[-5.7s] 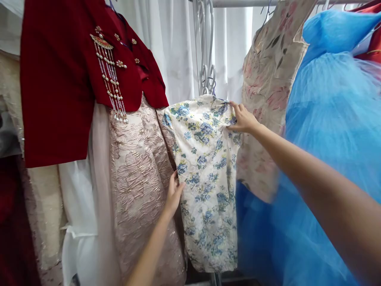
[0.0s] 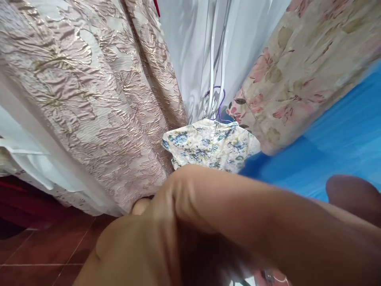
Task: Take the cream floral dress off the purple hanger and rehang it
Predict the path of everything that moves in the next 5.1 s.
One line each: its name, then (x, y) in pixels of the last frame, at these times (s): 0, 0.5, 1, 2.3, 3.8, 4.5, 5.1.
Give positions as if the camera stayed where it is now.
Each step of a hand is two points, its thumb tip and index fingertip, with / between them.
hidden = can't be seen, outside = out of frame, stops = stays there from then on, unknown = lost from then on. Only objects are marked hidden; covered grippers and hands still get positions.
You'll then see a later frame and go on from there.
cream dress with blue flowers: (210, 149) (210, 149) (210, 149) (204, 167) (217, 158) (215, 180) (219, 210)
purple wire hanger: (217, 119) (217, 119) (217, 119) (217, 119) (217, 119) (210, 131) (213, 134)

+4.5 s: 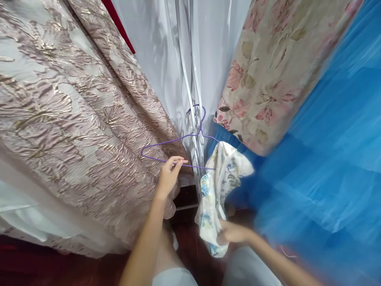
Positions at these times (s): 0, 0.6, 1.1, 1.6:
cream dress with blue flowers: (219, 189) (228, 222) (221, 232) (186, 198)
purple wire hanger: (198, 147) (202, 148) (207, 145) (207, 145)
left hand: (183, 161)/(184, 159) (196, 181)/(195, 168) (184, 231)/(185, 234) (140, 168)/(147, 165)
right hand: (222, 247)/(212, 239) (218, 256)/(221, 251) (239, 211)/(237, 206) (224, 174)/(216, 162)

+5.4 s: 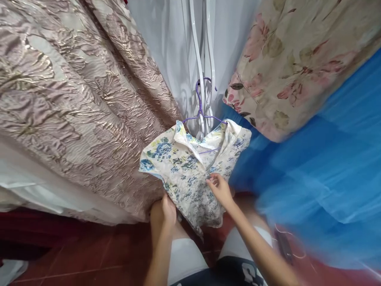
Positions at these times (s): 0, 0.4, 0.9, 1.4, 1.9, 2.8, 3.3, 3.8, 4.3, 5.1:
cream dress with blue flowers: (195, 171) (193, 159) (194, 157) (197, 156) (197, 158) (201, 167) (202, 161) (208, 157) (210, 159) (219, 195)
left hand: (164, 192)/(170, 191) (195, 184)/(195, 184) (194, 187)/(194, 186) (194, 179)/(194, 173) (201, 184)/(203, 187) (191, 141)/(192, 131) (197, 122)/(197, 130) (178, 113)/(180, 118) (149, 130)/(152, 137) (208, 170)/(209, 173)
right hand: (208, 180)/(210, 178) (200, 167)/(202, 169) (197, 163)/(198, 164) (199, 164)/(200, 171) (200, 167)/(202, 177) (204, 131)/(205, 139) (198, 130)/(202, 139) (192, 148)/(195, 154) (204, 166)/(207, 171) (203, 192)/(200, 182)

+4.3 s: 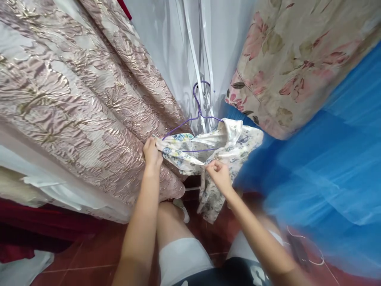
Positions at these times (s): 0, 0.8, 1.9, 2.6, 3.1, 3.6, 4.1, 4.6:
cream dress with blue flowers: (213, 159) (221, 195) (231, 174) (207, 171) (196, 156) (216, 166) (233, 182) (202, 171)
purple wire hanger: (200, 127) (200, 127) (200, 127) (195, 127) (194, 120) (194, 125) (195, 128) (200, 125)
left hand: (154, 133)/(157, 139) (210, 170)/(211, 173) (204, 181)/(204, 181) (166, 166)/(169, 166) (151, 133)/(154, 133) (164, 145)/(168, 146) (234, 193)/(230, 197) (161, 160)/(161, 160)
right hand: (206, 166)/(210, 171) (205, 191)/(203, 183) (246, 124)/(247, 125) (223, 130)/(227, 136) (218, 130)/(229, 135) (220, 131)/(230, 136) (219, 130)/(231, 140) (226, 128)/(224, 129)

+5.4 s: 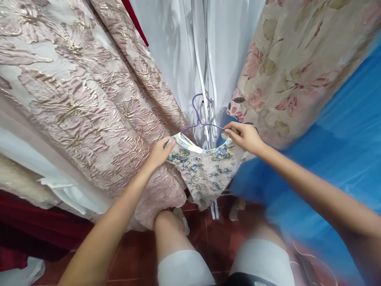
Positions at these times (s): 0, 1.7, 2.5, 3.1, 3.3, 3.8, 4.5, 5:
cream dress with blue flowers: (205, 168) (210, 183) (207, 175) (209, 167) (207, 166) (208, 167) (211, 165) (213, 165)
purple wire hanger: (201, 131) (213, 126) (213, 131) stops
left hand: (173, 140)/(174, 143) (159, 166)/(179, 162) (168, 157)/(162, 155) (201, 178)/(202, 178) (202, 181)/(204, 177) (210, 186)/(211, 189) (222, 193)/(224, 197) (210, 157)/(211, 148)
right hand: (225, 132)/(225, 134) (212, 112)/(224, 120) (212, 121)/(219, 124) (208, 176)/(210, 177) (207, 173)/(207, 176) (208, 179)/(210, 185) (217, 142)/(219, 143) (222, 139)/(224, 146)

